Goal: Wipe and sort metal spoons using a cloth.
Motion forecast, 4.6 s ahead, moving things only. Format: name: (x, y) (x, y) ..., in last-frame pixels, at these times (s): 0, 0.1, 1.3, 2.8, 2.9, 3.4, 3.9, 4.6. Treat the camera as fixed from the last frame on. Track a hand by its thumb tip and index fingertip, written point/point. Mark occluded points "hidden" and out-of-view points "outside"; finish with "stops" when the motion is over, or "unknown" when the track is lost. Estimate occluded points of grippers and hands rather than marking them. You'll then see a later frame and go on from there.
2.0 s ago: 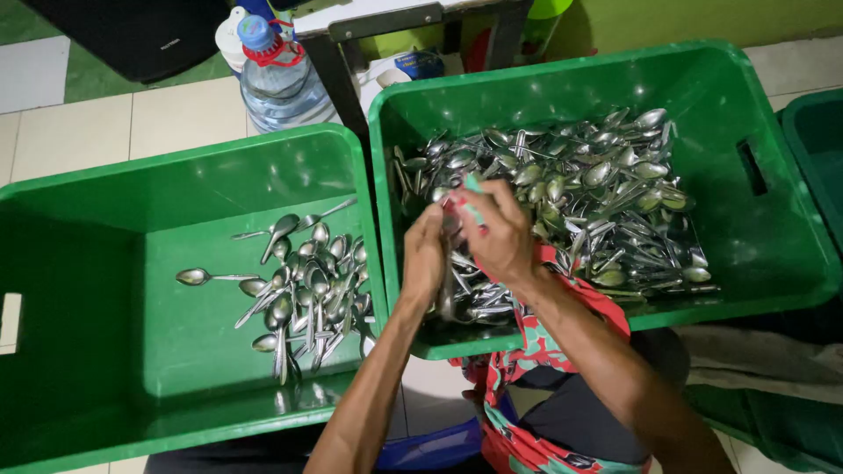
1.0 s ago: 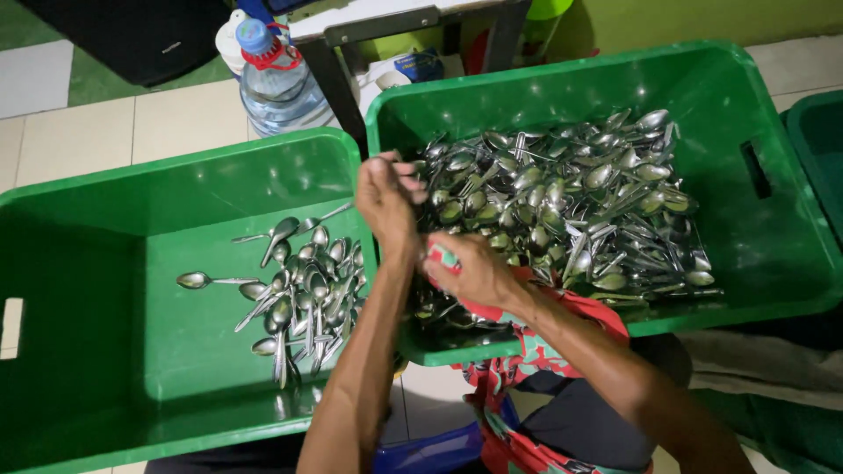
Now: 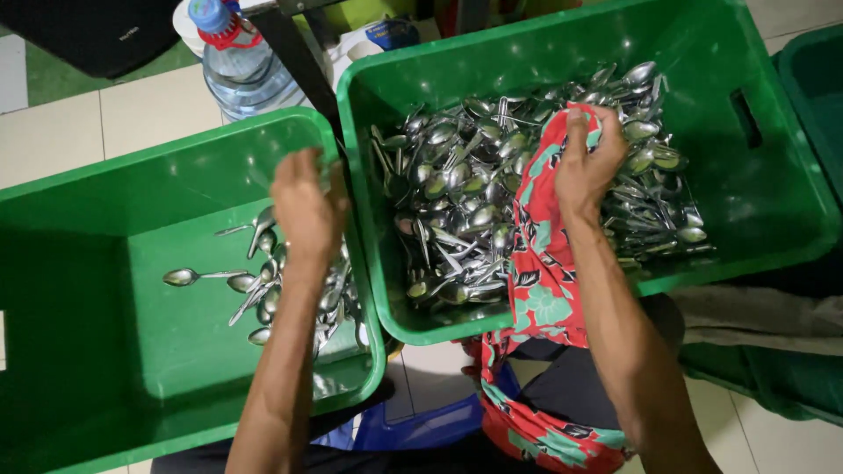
red floral cloth: (540, 296) (541, 294) (541, 312) (538, 297) (541, 299) (532, 319) (524, 312) (522, 321)
metal spoon: hidden hidden (439, 179) (451, 189) (455, 197) (418, 211) (414, 187) (406, 164)
left hand: (342, 166)/(323, 154) (379, 160)/(367, 154) (392, 204)/(396, 211) (393, 213)/(397, 222) (401, 217)/(403, 227) (398, 182)/(393, 187) (381, 148)/(375, 154) (424, 175)/(454, 177)
right hand: (577, 113)/(578, 110) (578, 112)/(578, 109) (486, 168)/(477, 149) (559, 129)/(552, 121) (532, 136)/(525, 123) (460, 196)/(454, 222) (425, 215)/(435, 202) (434, 207)/(425, 203)

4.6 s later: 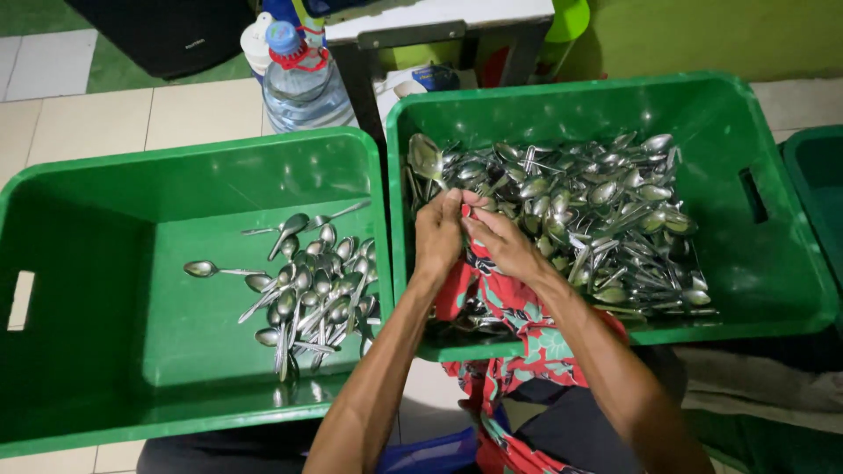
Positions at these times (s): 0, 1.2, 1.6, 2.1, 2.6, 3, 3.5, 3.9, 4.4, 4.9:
metal spoon: (440, 182) (454, 236) (456, 244) (454, 235) (465, 235) (469, 235) (470, 231) (479, 251) (448, 254) (413, 213)
left hand: (458, 192)/(484, 198) (448, 247)/(459, 263) (449, 250)/(461, 266) (446, 247)/(456, 253) (456, 254)/(464, 262) (463, 261)/(464, 260) (462, 250)/(472, 255) (467, 237)/(457, 246) (424, 205)/(441, 193) (372, 162)/(398, 164)
right hand: (461, 224)/(451, 220) (472, 205)/(478, 207) (466, 219)/(471, 221) (476, 214)/(469, 209) (499, 194)/(491, 188) (486, 197)/(481, 197) (514, 181)/(503, 188) (482, 205)/(474, 201) (483, 210)/(489, 184) (438, 257)/(424, 235)

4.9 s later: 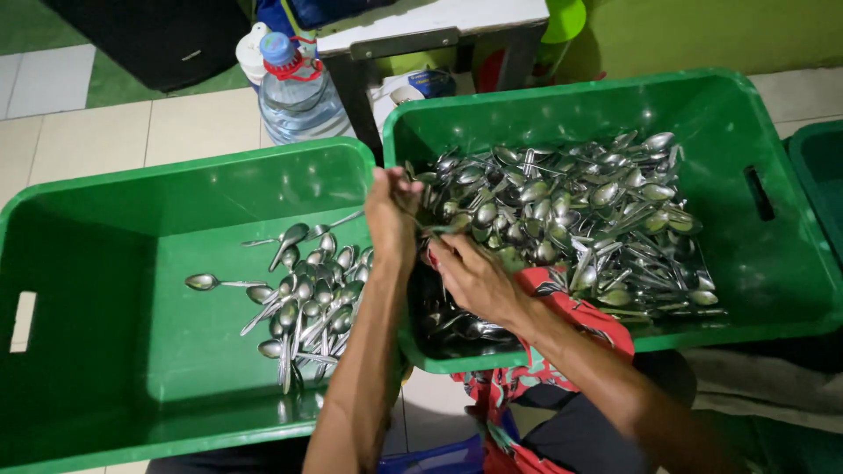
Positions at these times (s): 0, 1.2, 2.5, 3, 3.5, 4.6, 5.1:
red floral cloth: (543, 362) (539, 316) (576, 312) (570, 300) (559, 328) (554, 331) (551, 330)
metal spoon: hidden hidden hidden hidden (468, 187) (489, 211) (493, 220)
left hand: (375, 171)/(402, 172) (346, 243)/(323, 228) (457, 223)/(450, 223) (437, 207)/(435, 208) (435, 226)/(433, 240) (438, 251)/(442, 266) (442, 254)/(440, 270)
right hand: (441, 265)/(427, 244) (556, 196)/(552, 185) (648, 158)/(596, 181) (622, 164)/(616, 158) (553, 188)/(547, 174) (545, 192)/(535, 189) (522, 209)/(523, 211)

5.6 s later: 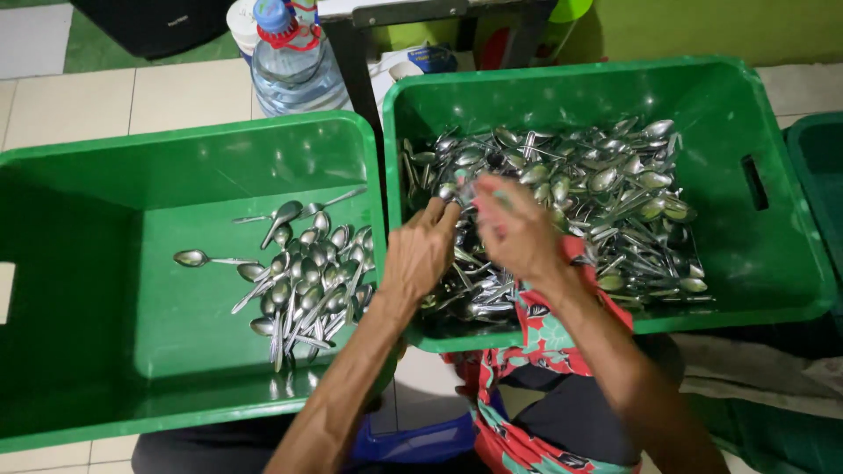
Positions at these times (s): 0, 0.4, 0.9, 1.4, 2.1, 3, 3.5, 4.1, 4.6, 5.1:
red floral cloth: (547, 336) (543, 334) (546, 336) (543, 328) (541, 339) (539, 342) (542, 329) (544, 335) (542, 334) (536, 322)
metal spoon: (461, 198) (450, 206) (450, 204) (446, 184) (451, 222) (454, 229) (473, 234) (469, 233) (463, 228) (457, 222)
left hand: (446, 226)/(455, 218) (409, 196)/(396, 198) (411, 207)/(412, 211) (419, 144)/(395, 152) (454, 239)/(469, 256) (446, 243)/(461, 247) (461, 250)/(471, 256) (455, 249)/(468, 254) (452, 244)/(468, 236) (449, 245)/(463, 249)
right hand: (484, 217)/(473, 199) (469, 222)/(483, 200) (473, 216)/(472, 186) (478, 232)/(491, 239) (461, 222)/(459, 209) (494, 203)/(488, 194) (505, 189)/(504, 188) (507, 203)/(505, 210) (521, 198)/(519, 195) (508, 183)/(510, 180)

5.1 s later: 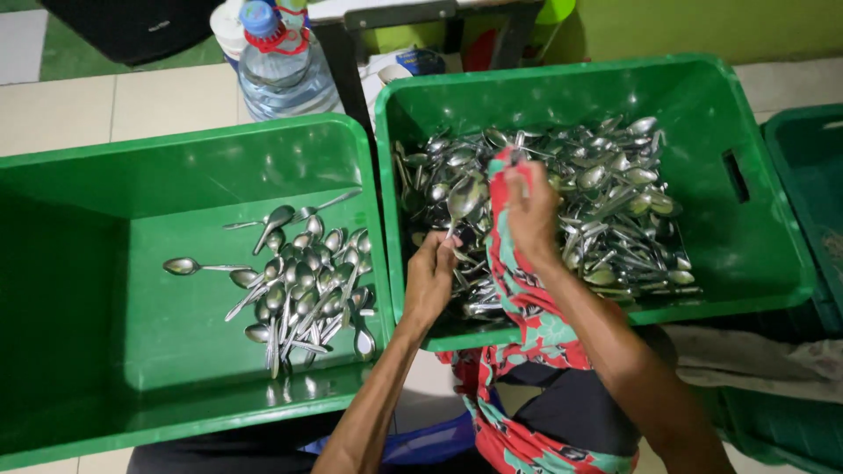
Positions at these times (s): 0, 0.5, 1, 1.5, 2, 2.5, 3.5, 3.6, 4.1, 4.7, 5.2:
red floral cloth: (535, 319) (537, 325) (535, 325) (539, 333) (543, 326) (546, 312) (554, 272) (554, 278) (550, 309) (541, 340) (534, 342)
metal spoon: (454, 221) (471, 217) (489, 232) (433, 237) hidden hidden hidden hidden hidden hidden hidden
metal spoon: hidden hidden hidden hidden hidden hidden hidden hidden (455, 190) (455, 224) (452, 229)
left hand: (447, 244)/(461, 248) (466, 235)/(485, 251) (482, 210)/(478, 174) (413, 169)/(434, 163) (307, 148)/(312, 149) (331, 194)/(320, 187) (420, 157)/(408, 159) (434, 157)/(415, 154) (444, 206)/(441, 199) (447, 235)/(448, 240) (445, 240)/(446, 245)
right hand: (506, 181)/(507, 178) (470, 206)/(455, 208) (480, 219)/(477, 237) (488, 206)/(492, 204) (501, 185)/(516, 179) (561, 164)/(563, 166) (560, 164)/(564, 167) (561, 162)/(564, 166) (547, 170)/(548, 170) (471, 220)/(467, 215) (469, 226)/(472, 223)

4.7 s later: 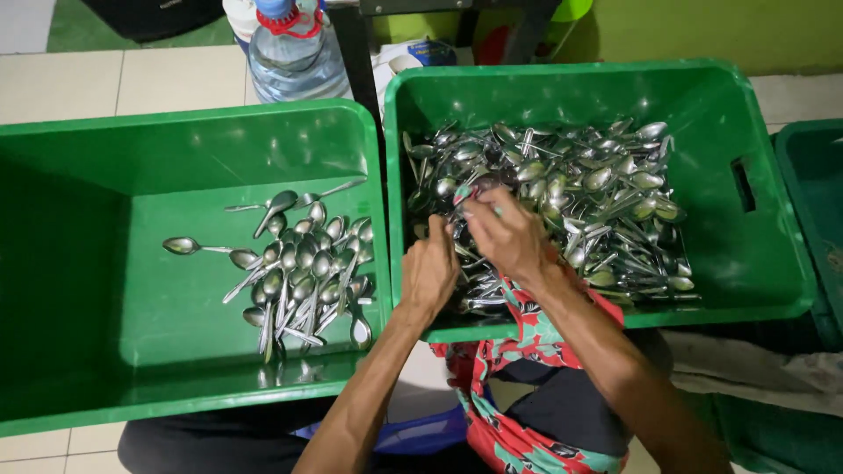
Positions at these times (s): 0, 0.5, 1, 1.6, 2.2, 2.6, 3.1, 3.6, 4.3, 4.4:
red floral cloth: (537, 336) (530, 338) (533, 335) (535, 326) (534, 317) (529, 323) (533, 338) stops
left hand: (449, 229)/(448, 234) (446, 234)/(446, 239) (450, 235)/(451, 242) (451, 232)/(453, 241) (470, 229)/(460, 234) (447, 213)/(457, 194) (436, 207)/(459, 230) (445, 213)/(466, 227) (469, 238)/(457, 219) (468, 238)/(456, 219)
right hand: (472, 215)/(468, 210) (469, 221)/(473, 218) (483, 211)/(485, 204) (507, 184)/(509, 178) (501, 192)/(504, 188) (462, 228)/(460, 234) (452, 230)/(452, 222) (484, 190)/(488, 192) (476, 206)/(467, 200) (471, 212)/(463, 206)

